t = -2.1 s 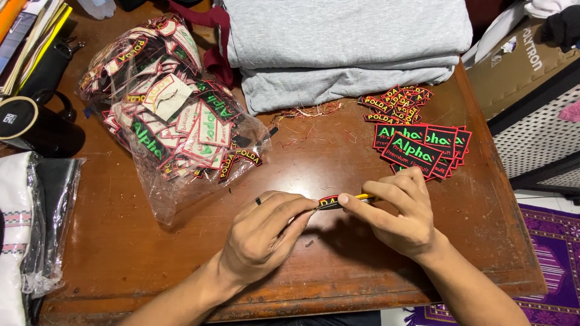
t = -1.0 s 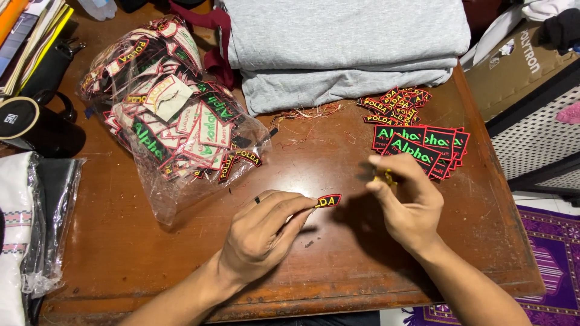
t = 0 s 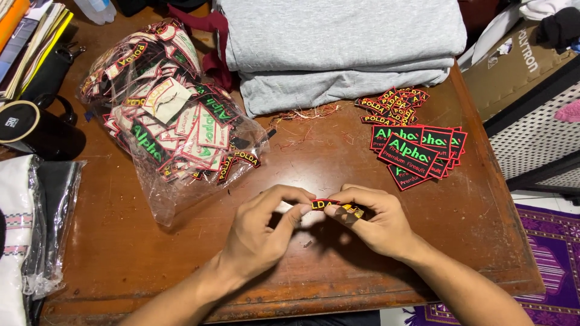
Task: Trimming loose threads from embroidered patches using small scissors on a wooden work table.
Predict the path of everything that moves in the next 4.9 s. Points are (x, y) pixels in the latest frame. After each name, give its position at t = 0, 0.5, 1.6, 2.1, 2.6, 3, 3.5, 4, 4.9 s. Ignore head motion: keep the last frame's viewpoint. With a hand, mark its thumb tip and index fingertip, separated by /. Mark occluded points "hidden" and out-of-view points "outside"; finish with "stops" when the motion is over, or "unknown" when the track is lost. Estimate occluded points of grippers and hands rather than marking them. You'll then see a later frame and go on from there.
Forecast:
curved black POLDA patch with red border: (317, 205) (313, 205) (322, 210) (316, 208) (313, 214) (314, 218) stops
yellow-handled thread snips: (350, 213) (345, 215) (348, 201) (350, 185) (347, 205) (348, 211) (348, 211) (348, 212) (351, 198)
left hand: (302, 208)/(308, 205) (319, 208)/(313, 218) (320, 218)/(317, 213) (317, 216)/(317, 208) (296, 213)/(304, 211) (295, 217)/(305, 218) (294, 218)/(305, 219) (293, 219)/(307, 220) (316, 219)/(320, 212)
right hand: (330, 212)/(321, 207) (328, 215)/(321, 211) (326, 207)/(332, 219) (347, 199)/(334, 179) (344, 211)/(339, 197) (351, 205)/(341, 205) (352, 210)/(340, 204) (351, 211)/(340, 206) (352, 203)/(341, 194)

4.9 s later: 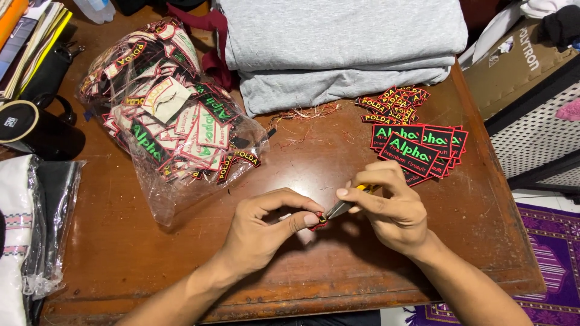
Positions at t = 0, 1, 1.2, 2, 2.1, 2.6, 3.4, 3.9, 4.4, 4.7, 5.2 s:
curved black POLDA patch with red border: (318, 220) (310, 210) (311, 207) (319, 210) (320, 208) (319, 208) (319, 200) (311, 185) (314, 188) stops
yellow-handled thread snips: (352, 198) (348, 197) (353, 194) (349, 210) (349, 210) (345, 210) (355, 200) (359, 179) (352, 184) (351, 185) (350, 188)
left hand: (316, 220)/(320, 213) (308, 206)/(310, 202) (312, 205)/(312, 192) (319, 213)/(313, 197) (318, 213)/(313, 194) (314, 207)/(315, 193) (308, 201)/(316, 200) (306, 196)/(310, 191) (310, 204)/(314, 195) stops
right hand: (352, 203)/(341, 194) (359, 198)/(339, 191) (355, 200)/(344, 180) (330, 212)/(323, 215) (330, 210)/(321, 216) (327, 212)/(319, 217) (337, 200)/(330, 210) (365, 193)/(344, 153) (351, 192)/(341, 178) (350, 194)/(340, 179) (349, 200)/(338, 187)

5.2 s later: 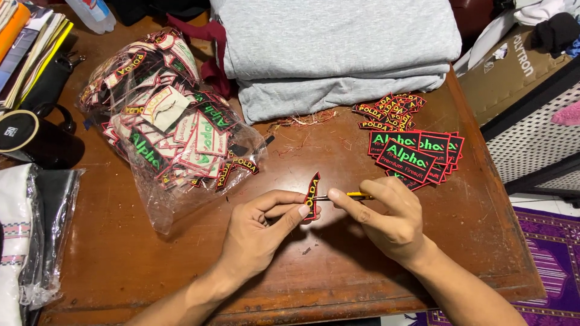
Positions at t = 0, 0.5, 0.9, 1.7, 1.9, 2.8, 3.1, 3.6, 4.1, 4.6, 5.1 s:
curved black POLDA patch with red border: (311, 197) (307, 195) (311, 203) (314, 197) (317, 199) (312, 201) (311, 202) (310, 206) (308, 202) (308, 204) (307, 208)
yellow-handled thread snips: (347, 196) (336, 203) (343, 201) (343, 201) (343, 202) (344, 199) (342, 201) (341, 206) stops
left hand: (307, 212)/(312, 203) (303, 211)/(307, 202) (306, 215)/(310, 206) (310, 216)/(311, 202) (309, 217)/(311, 207) (308, 217)/(309, 208) (306, 216)/(308, 208) (306, 218)/(307, 210) (306, 217)/(307, 204) (303, 216)/(304, 215) (304, 217)/(308, 200)
right hand: (347, 207)/(336, 194) (332, 215)/(330, 186) (345, 205)/(334, 198) (348, 209)/(332, 192) (346, 214)/(331, 196) (350, 206)/(334, 196) (343, 208)/(332, 199) (343, 216)/(330, 207) (337, 206)/(332, 196) (340, 210)/(330, 200) (342, 215)/(333, 203)

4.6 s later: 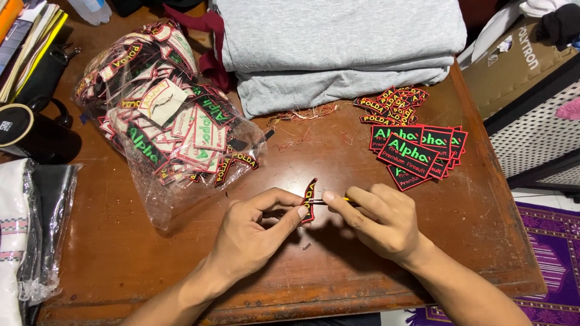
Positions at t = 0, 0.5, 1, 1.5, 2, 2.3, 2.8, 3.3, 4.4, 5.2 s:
curved black POLDA patch with red border: (308, 200) (308, 204) (307, 211) (307, 213) stops
yellow-handled thread snips: (339, 201) (341, 203) (338, 207) (337, 208) (340, 208) (344, 208) (343, 209) (340, 208) (341, 208) (352, 202)
left hand: (303, 212)/(304, 212) (304, 214)/(309, 196) (301, 218)/(302, 210) (302, 218)/(303, 214) (304, 213)/(306, 208) (303, 212)/(304, 207) (305, 215)/(303, 211) stops
right hand: (341, 206)/(331, 196) (343, 211)/(334, 199) (337, 220)/(326, 202) (342, 217)/(326, 202) (348, 207)/(327, 200) (344, 214)/(331, 200) (341, 210)/(328, 202) (345, 211)/(328, 204) (339, 217)/(329, 206) (352, 208)/(342, 192)

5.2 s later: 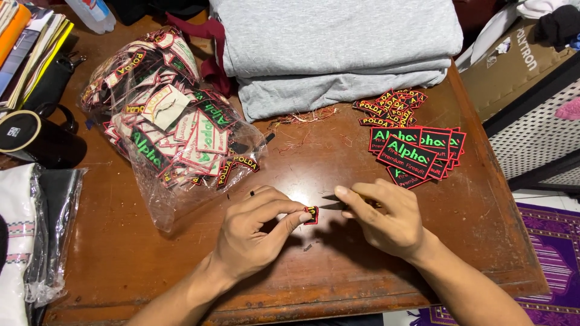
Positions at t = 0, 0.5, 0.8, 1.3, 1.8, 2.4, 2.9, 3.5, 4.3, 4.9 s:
curved black POLDA patch with red border: (311, 214) (309, 216) (309, 218) (313, 222) (314, 224) (314, 224) (309, 223) (314, 233) (314, 238) (314, 239)
yellow-handled thread snips: (351, 202) (332, 212) (332, 214) (332, 213) (333, 214) (335, 215) (349, 202) (332, 214) (332, 223) (332, 221)
left hand: (309, 216)/(306, 211) (306, 214)/(302, 212) (302, 217)/(306, 213) (304, 216)/(311, 222) (303, 216)/(309, 224) (305, 217)/(314, 224) (305, 216)/(304, 224) (313, 225)/(314, 236) (314, 230)/(312, 242) (315, 229)/(313, 240)
right hand: (351, 208)/(341, 192) (330, 224)/(326, 201) (328, 226)/(323, 203) (330, 224)/(325, 205) (331, 225)/(325, 207) (332, 224)/(326, 208) (354, 215)/(338, 183) (334, 220)/(323, 204) (334, 228)/(324, 217) (333, 226)/(324, 216)

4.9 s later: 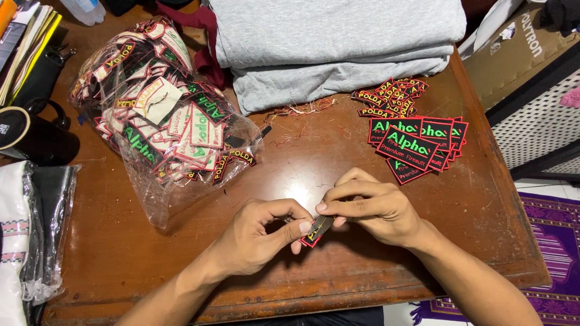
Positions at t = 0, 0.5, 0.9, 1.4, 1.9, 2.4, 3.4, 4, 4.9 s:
curved black POLDA patch with red border: (311, 235) (312, 235) (311, 220) (309, 220) (310, 222) (309, 221) (309, 230) (307, 217) (311, 210)
yellow-handled thread snips: (329, 216) (329, 215) (340, 197) (337, 199) (337, 200) (343, 193) (336, 207) (346, 182) (341, 195)
left hand: (312, 225)/(310, 236) (312, 225)/(311, 237) (306, 217)/(309, 223) (304, 215)/(308, 221) (305, 217)/(308, 224) (305, 215)/(308, 225) (307, 223)/(308, 232) (303, 212)/(308, 218) (301, 214)/(306, 206)
right hand: (331, 221)/(321, 211) (331, 222)/(321, 210) (346, 201)/(333, 182) (343, 201)/(329, 191) (340, 203)/(329, 194) (344, 200)/(334, 183) (339, 207)/(326, 202) (349, 188)/(340, 171) (344, 202)/(337, 184)

